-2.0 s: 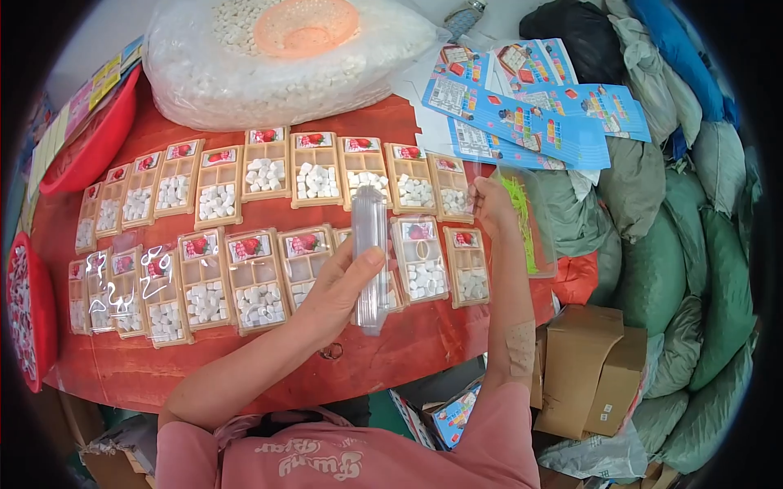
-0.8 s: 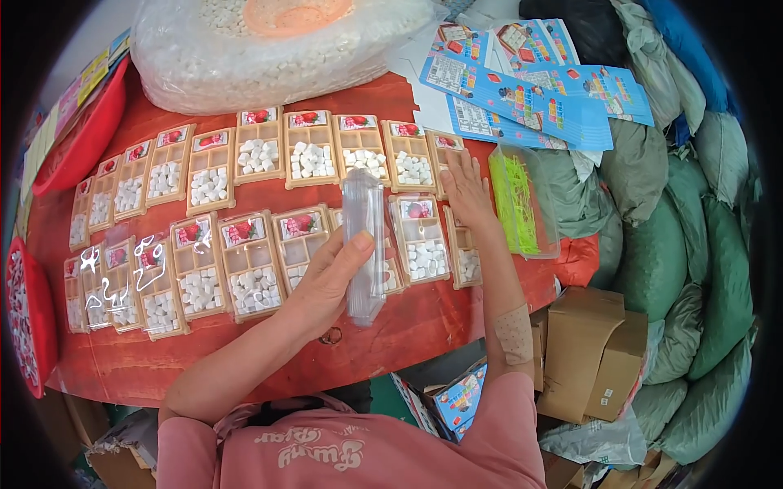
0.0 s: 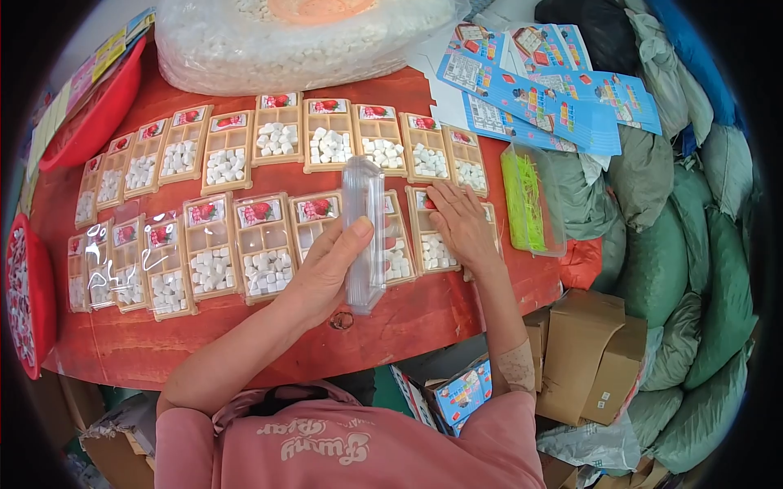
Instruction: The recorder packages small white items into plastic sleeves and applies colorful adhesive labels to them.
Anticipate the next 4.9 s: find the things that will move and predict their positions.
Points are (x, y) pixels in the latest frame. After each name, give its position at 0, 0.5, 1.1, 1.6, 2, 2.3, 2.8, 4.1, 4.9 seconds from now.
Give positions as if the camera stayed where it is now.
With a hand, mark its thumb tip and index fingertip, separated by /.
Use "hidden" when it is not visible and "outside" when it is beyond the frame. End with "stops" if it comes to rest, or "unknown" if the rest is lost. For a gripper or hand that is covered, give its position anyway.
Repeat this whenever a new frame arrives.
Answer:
stack of clear plastic lids: (363, 235) (383, 237) (381, 224) (341, 227) (342, 233) (348, 237) (345, 243) (328, 241) (292, 230)
clear plastic lid: hidden hidden (395, 225) (429, 137) (423, 143) (421, 143) stops
clear plastic lid: hidden hidden hidden hidden hidden hidden hidden (334, 241) (386, 136)
left hand: (362, 217)/(381, 217) (368, 221)/(396, 229) (394, 226)/(385, 192) (343, 214)/(355, 205) (339, 221)/(357, 213) (349, 227)/(362, 214) (345, 231)/(359, 217) (318, 241)/(348, 222) (287, 222)/(308, 206)
right hand: (432, 214)/(432, 189) (394, 267)/(397, 246) (399, 233)/(390, 237) (458, 137)/(451, 148) (451, 145)/(460, 141) (420, 138)/(422, 114) (410, 155)/(412, 130) (333, 255)/(330, 255) (410, 132)/(413, 142)

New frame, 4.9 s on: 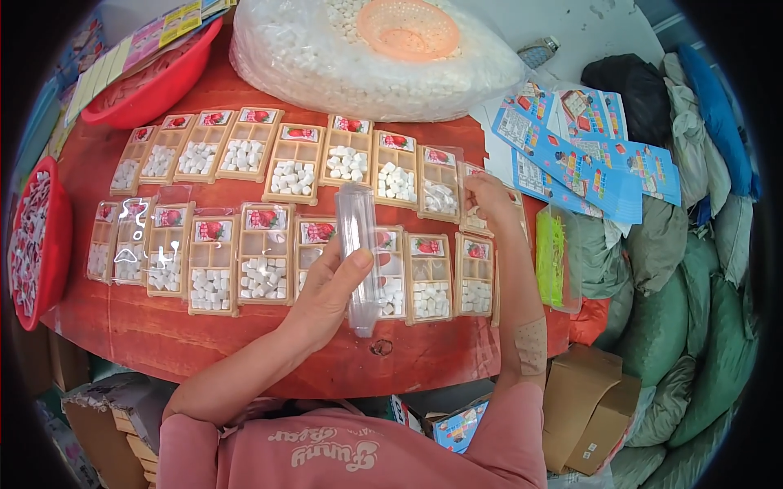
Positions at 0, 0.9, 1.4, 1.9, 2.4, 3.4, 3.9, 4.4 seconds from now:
stack of clear plastic lids: (360, 258) (356, 266) (343, 268) (329, 269) (305, 260) (301, 263) (294, 264) (298, 270)
clear plastic lid: hidden hidden hidden (331, 253) (400, 164) (390, 167) (359, 167) (359, 167)
left hand: (362, 251)/(374, 237) (358, 257)/(371, 241) (329, 262)/(355, 243) (334, 266)/(342, 235) (301, 253)/(321, 233) (296, 254)/(319, 238) (275, 261)/(313, 241) (271, 273)/(318, 240)
right hand: (463, 181)/(463, 190) (427, 184)/(434, 161) (362, 272)/(360, 259) (366, 257)/(362, 256) (428, 158)/(425, 163) (386, 165)/(397, 138) (302, 274)/(304, 266) (300, 285)/(299, 276)

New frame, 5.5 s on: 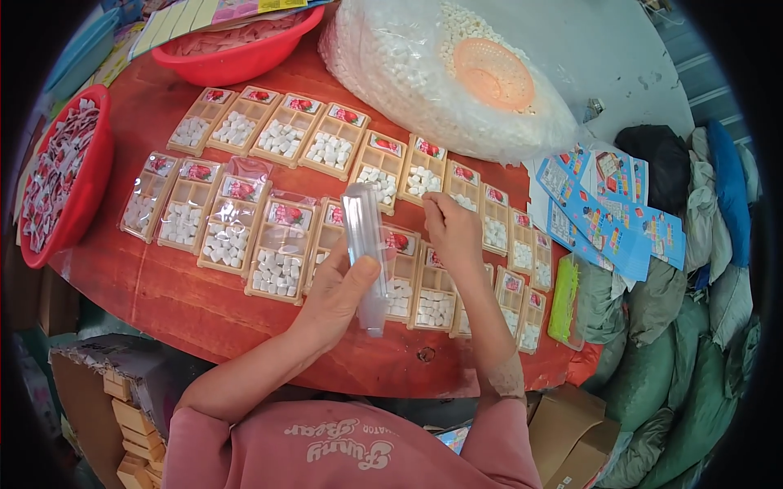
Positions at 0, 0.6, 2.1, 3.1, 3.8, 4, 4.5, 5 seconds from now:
stack of clear plastic lids: (366, 258) (366, 258) (359, 205) (375, 185) (343, 225) (345, 228) (332, 225) (326, 234)
left hand: (370, 259)/(376, 228) (364, 251)/(379, 235) (351, 185)/(374, 185) (367, 156)/(391, 172) (323, 193)/(361, 198) (323, 198)/(362, 204) (305, 195)/(352, 200) (302, 211)/(346, 217)
right hand: (426, 204)/(423, 203) (423, 220)/(423, 213) (456, 183)/(453, 190) (407, 163)/(424, 145) (396, 198)/(414, 164) (398, 189)/(416, 157) (396, 177)/(418, 147) (375, 206)/(378, 180)

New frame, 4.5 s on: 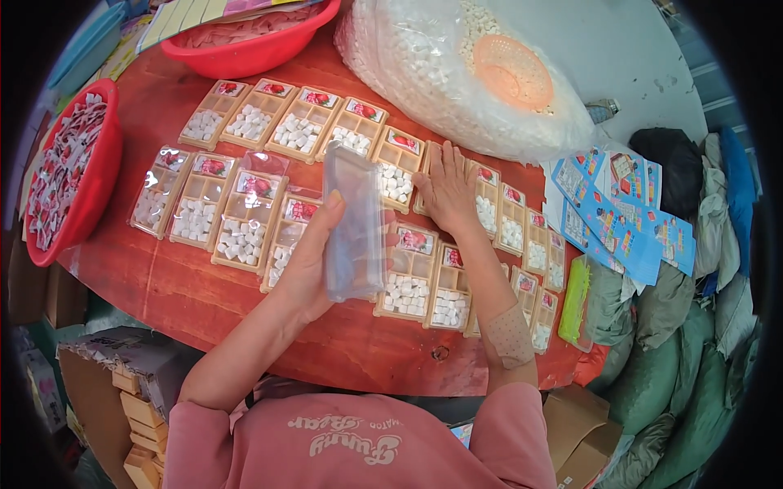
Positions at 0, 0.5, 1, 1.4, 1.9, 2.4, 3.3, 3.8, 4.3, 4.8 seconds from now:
stack of clear plastic lids: (354, 224) (347, 232) (353, 252) (338, 242) (313, 170) (344, 169) (316, 181) (300, 196) (324, 169) (318, 201)
clear plastic lid: hidden hidden (346, 267) (327, 253) (384, 165) (407, 169) (397, 167) (380, 170) stops
left hand: (328, 193)/(374, 198) (324, 210)/(366, 216) (324, 253)/(381, 254) (351, 239)/(357, 212) (301, 144)/(330, 152) (336, 140)/(354, 149) (281, 156)/(325, 161) (260, 168)/(316, 170) (299, 140)/(339, 155) (283, 178)/(341, 186)
right hand: (415, 174)/(437, 145) (397, 205)/(400, 179) (358, 261)/(353, 255) (350, 239)/(345, 238) (422, 152)/(413, 161) (408, 168)/(414, 172) (383, 172)/(401, 142) (392, 177)/(411, 143) (374, 171)/(394, 138) (321, 216)/(328, 210)

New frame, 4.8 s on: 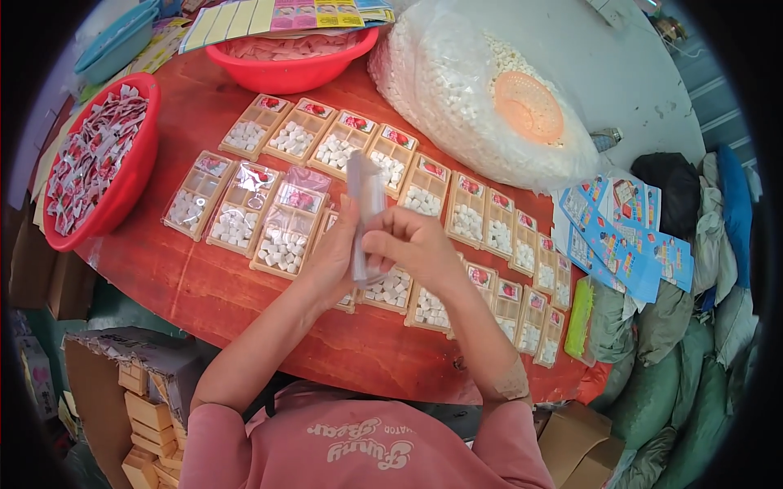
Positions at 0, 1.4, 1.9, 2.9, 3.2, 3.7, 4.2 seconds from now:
stack of clear plastic lids: (366, 218) (355, 152) (335, 161) (311, 172) stops
clear plastic lid: hidden (387, 160) (384, 161) (350, 149) stops
left hand: (337, 194)/(383, 206) (356, 125)/(367, 142) (327, 133)/(348, 150) (290, 145)/(330, 188) (284, 143)/(329, 186) (279, 137)/(324, 180) (280, 147)/(329, 185)
right hand: (370, 231)/(372, 227) (405, 143)/(413, 140) (383, 156)/(402, 133) (320, 168)/(315, 175) (314, 168)/(310, 176) stops

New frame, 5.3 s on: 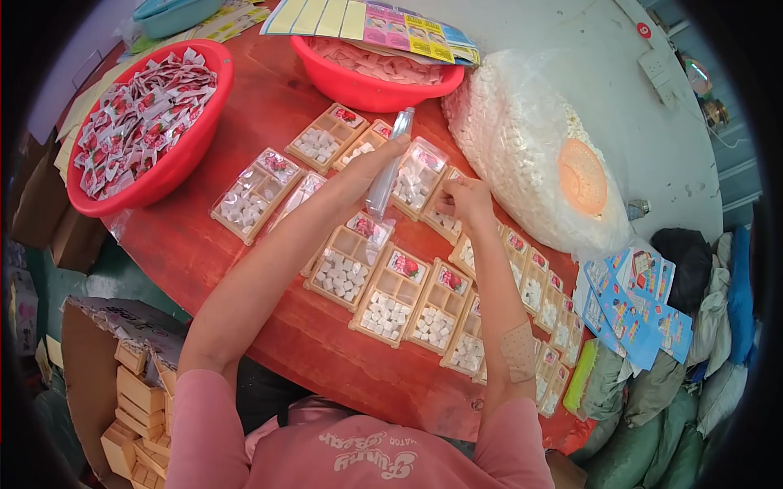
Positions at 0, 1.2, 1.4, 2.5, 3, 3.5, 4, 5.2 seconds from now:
stack of clear plastic lids: (389, 165) (365, 174) (359, 177) (313, 201) (296, 139) (315, 128) (319, 134) (327, 144)
clear plastic lid: (417, 177) (410, 182) (362, 155) stops
clear plastic lid: hidden hidden hidden (325, 200) (392, 129) (395, 141) (375, 154) (374, 158)
left hand: (404, 135)/(407, 162) (354, 142)/(379, 168) (348, 150)/(373, 174) (303, 182)/(340, 193) (281, 109)/(311, 121) (304, 96)/(332, 115) (311, 100)/(342, 127) (320, 110)/(344, 131)
right hand: (446, 179)/(441, 185) (411, 166)/(433, 148) (403, 165)/(415, 156) (319, 200)/(314, 199) (410, 141)/(403, 146) (414, 160)/(408, 165) (409, 146)/(404, 149) (371, 146)/(386, 122)

